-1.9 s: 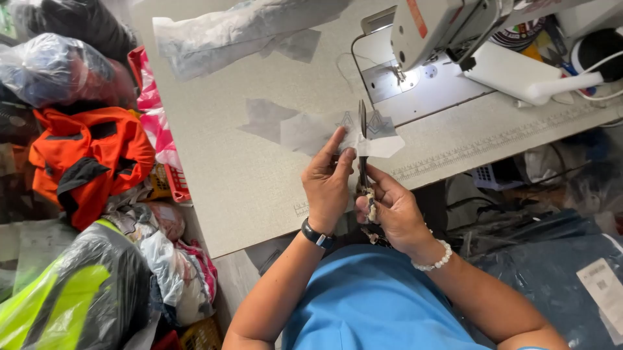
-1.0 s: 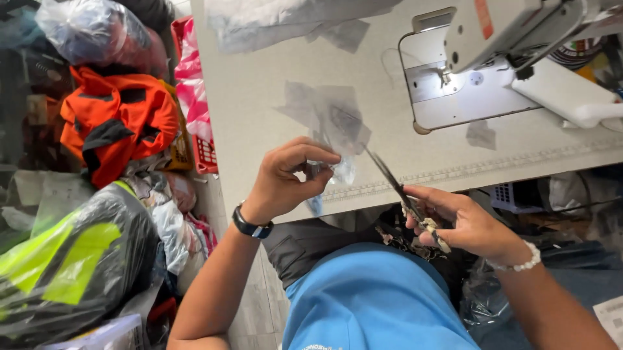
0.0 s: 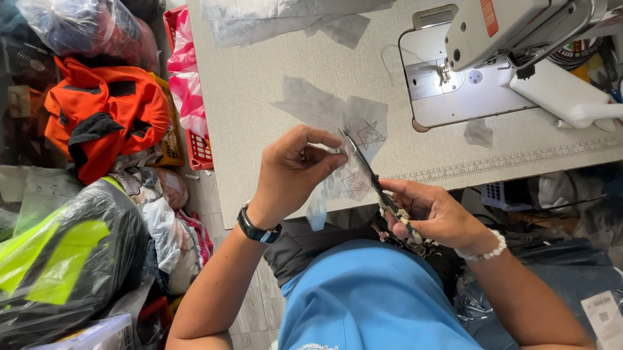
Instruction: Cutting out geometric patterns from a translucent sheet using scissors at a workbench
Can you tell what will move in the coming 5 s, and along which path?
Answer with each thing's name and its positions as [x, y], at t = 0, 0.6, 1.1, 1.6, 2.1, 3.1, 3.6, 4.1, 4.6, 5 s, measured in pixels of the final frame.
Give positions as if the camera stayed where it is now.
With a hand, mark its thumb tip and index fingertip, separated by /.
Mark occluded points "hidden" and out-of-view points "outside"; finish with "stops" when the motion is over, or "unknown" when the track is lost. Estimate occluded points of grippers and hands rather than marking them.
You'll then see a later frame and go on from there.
scissors with cloth-wrapped handles: [377, 185] [377, 186] [375, 181] [384, 177] [390, 176] [391, 131] [483, 111] [468, 155] [421, 179] [393, 180]
small translucent printed sheet: [343, 165] [353, 170] [367, 171] [368, 186] [353, 190] [249, 123] stops
medium translucent printed sheet: [311, 105] [311, 105] [311, 105] [311, 105] [311, 105] [311, 105] [311, 105] [375, 147] [361, 129] [356, 139]
left hand: [342, 159]/[337, 143] [352, 161]/[346, 144] [362, 163]/[351, 145] [366, 168]/[358, 144] [364, 172]/[372, 136] [265, 146]/[218, 120] [299, 159]/[254, 121] [383, 166]/[358, 142] [362, 141]/[342, 81] [350, 139]/[343, 114]
right hand: [394, 232]/[377, 181] [389, 231]/[373, 181] [381, 229]/[370, 192] [383, 222]/[379, 182] [395, 219]/[391, 174] [401, 168]/[400, 116] [487, 151]/[501, 109] [454, 196]/[474, 157] [418, 223]/[425, 182] [402, 229]/[395, 176]

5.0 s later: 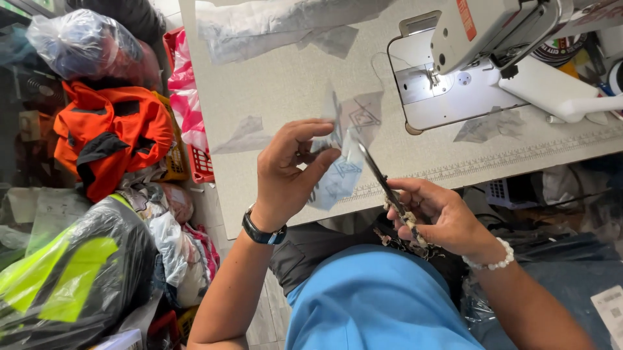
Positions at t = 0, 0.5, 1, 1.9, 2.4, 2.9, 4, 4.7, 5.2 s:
scissors with cloth-wrapped handles: [386, 187] [379, 190] [375, 188] [368, 155] [374, 149] [431, 153] [405, 177] [373, 188] [381, 193]
medium translucent printed sheet: [344, 151] [341, 161] [342, 170] [362, 186] [372, 196] [403, 181] [334, 219] [315, 121] [321, 123]
left hand: [338, 150]/[330, 127] [338, 162]/[332, 136] [339, 168]/[337, 145] [360, 176]/[349, 145] [368, 176]/[360, 148] [398, 154]/[399, 142] [349, 195]/[368, 185] [324, 141]/[302, 111] [331, 151]/[321, 112]
right hand: [397, 234]/[388, 183] [396, 239]/[382, 191] [392, 238]/[379, 190] [383, 240]/[374, 199] [388, 223]/[383, 190] [422, 195]/[428, 172] [415, 222]/[408, 176] [382, 235]/[373, 186] [401, 239]/[384, 191]

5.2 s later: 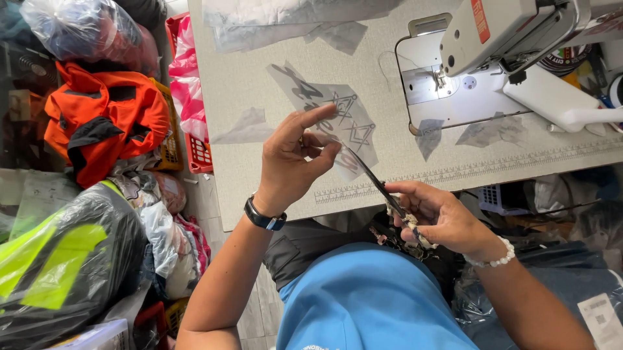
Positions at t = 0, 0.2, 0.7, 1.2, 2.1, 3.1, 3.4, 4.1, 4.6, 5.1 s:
scissors with cloth-wrapped handles: [384, 190] [384, 190] [384, 188] [382, 191] [376, 176] [427, 162] [429, 157] [405, 166] [404, 130] [460, 127]
medium translucent printed sheet: [329, 115] [332, 116] [339, 116] [341, 127] [343, 137] [384, 142] [268, 130] [258, 128] [262, 108] [262, 108]
long translucent printed strip: hidden hidden hidden hidden hidden hidden hidden hidden [293, 4] [264, 8]
left hand: [337, 144]/[330, 103] [339, 145]/[333, 105] [351, 150]/[347, 111] [333, 134]/[336, 115] [356, 155]/[345, 139] [398, 150]/[388, 137] [262, 129]/[253, 121] [312, 166]/[276, 121] outside [197, 2]/outside
right hand: [402, 236]/[386, 188] [402, 236]/[388, 189] [400, 234]/[388, 185] [397, 235]/[388, 191] [384, 229]/[376, 182] [413, 191]/[422, 171] [412, 195]/[425, 166] [398, 202]/[411, 167] [420, 170]/[417, 124] [460, 163]/[479, 124]

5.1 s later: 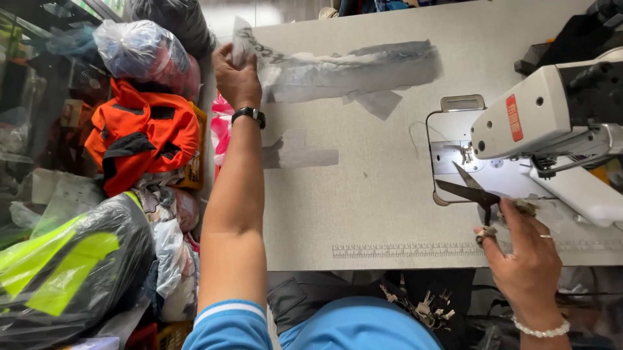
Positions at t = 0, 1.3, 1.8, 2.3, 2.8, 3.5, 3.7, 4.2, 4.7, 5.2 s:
scissors with cloth-wrapped handles: [486, 199] [425, 201] [441, 202] [441, 219] [440, 210] [430, 195] [429, 196] [430, 197] [429, 199] [418, 208]
long translucent printed strip: [311, 66] [384, 247] [389, 270] [414, 238] [388, 274] [409, 186] [400, 187] [400, 188] [402, 189] [376, 221]
left hand: [254, 55]/[232, 46] [383, 227]/[402, 206] [405, 249]/[426, 238] [398, 237]/[418, 221] [400, 245]/[420, 229] [402, 236]/[418, 219] [407, 240]/[418, 217] [401, 252]/[415, 235] [403, 263]/[410, 233] [367, 228]/[360, 171]
right hand: [483, 234]/[506, 201] [404, 229]/[427, 208] [415, 251]/[436, 228] [414, 256]/[436, 227] [408, 255]/[431, 225] [407, 232]/[426, 215] [406, 231]/[425, 216] [411, 232]/[429, 212] [411, 233]/[428, 209] [394, 231]/[427, 205]

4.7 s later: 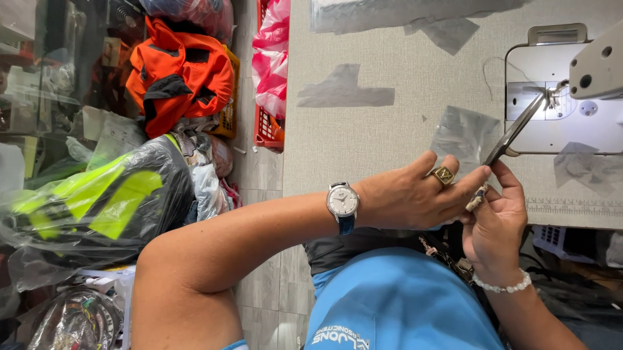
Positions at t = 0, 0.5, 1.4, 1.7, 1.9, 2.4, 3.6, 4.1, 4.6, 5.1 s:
scissors with cloth-wrapped handles: [498, 151] [486, 159] [420, 185] [419, 183] [421, 182] [425, 182] [431, 193] [439, 191] [453, 185] [447, 191]
long translucent printed strip: [465, 139] [438, 171] [406, 133] [416, 127] [412, 129] [420, 123] [425, 151] [461, 137] [464, 139] [470, 135]
left hand: [464, 216]/[477, 184] [427, 176]/[426, 113] [395, 138]/[424, 112] [393, 131]/[419, 99] [394, 131]/[419, 95] [403, 131]/[427, 96] [409, 145]/[458, 123] [433, 155]/[468, 115] [438, 163]/[468, 126] [433, 170]/[465, 137]
right hand: [472, 187]/[493, 163] [454, 183]/[497, 157] [420, 243]/[425, 189] [419, 244]/[424, 189] [416, 239]/[425, 187] [416, 235]/[429, 186] [428, 252]/[436, 198] [422, 244]/[438, 193] [430, 239]/[449, 193] [432, 239]/[449, 195]

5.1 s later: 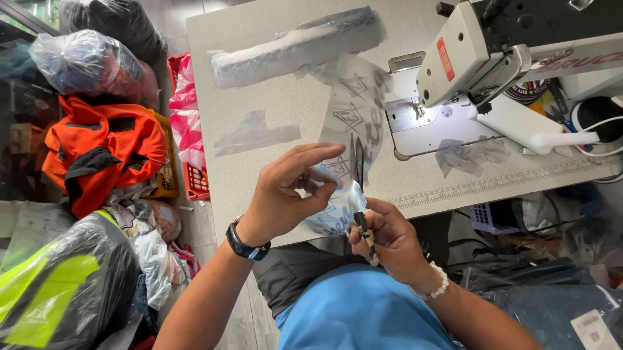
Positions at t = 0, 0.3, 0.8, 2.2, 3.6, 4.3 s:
scissors with cloth-wrapped handles: [358, 199] [363, 201] [364, 195] [368, 224] [364, 219] [375, 217]
long translucent printed strip: [346, 151] [346, 159] [339, 180] [327, 202] [347, 192] [308, 197]
left hand: [330, 185]/[339, 153] [325, 187]/[338, 158] [326, 182]/[348, 166] [313, 207]/[347, 188] [337, 201]/[367, 167] [325, 182]/[341, 143]
right hand: [357, 245]/[361, 202] [367, 251]/[367, 202] [371, 234]/[366, 196] [397, 260]/[371, 221] [377, 257]/[363, 213] [388, 258]/[376, 211]

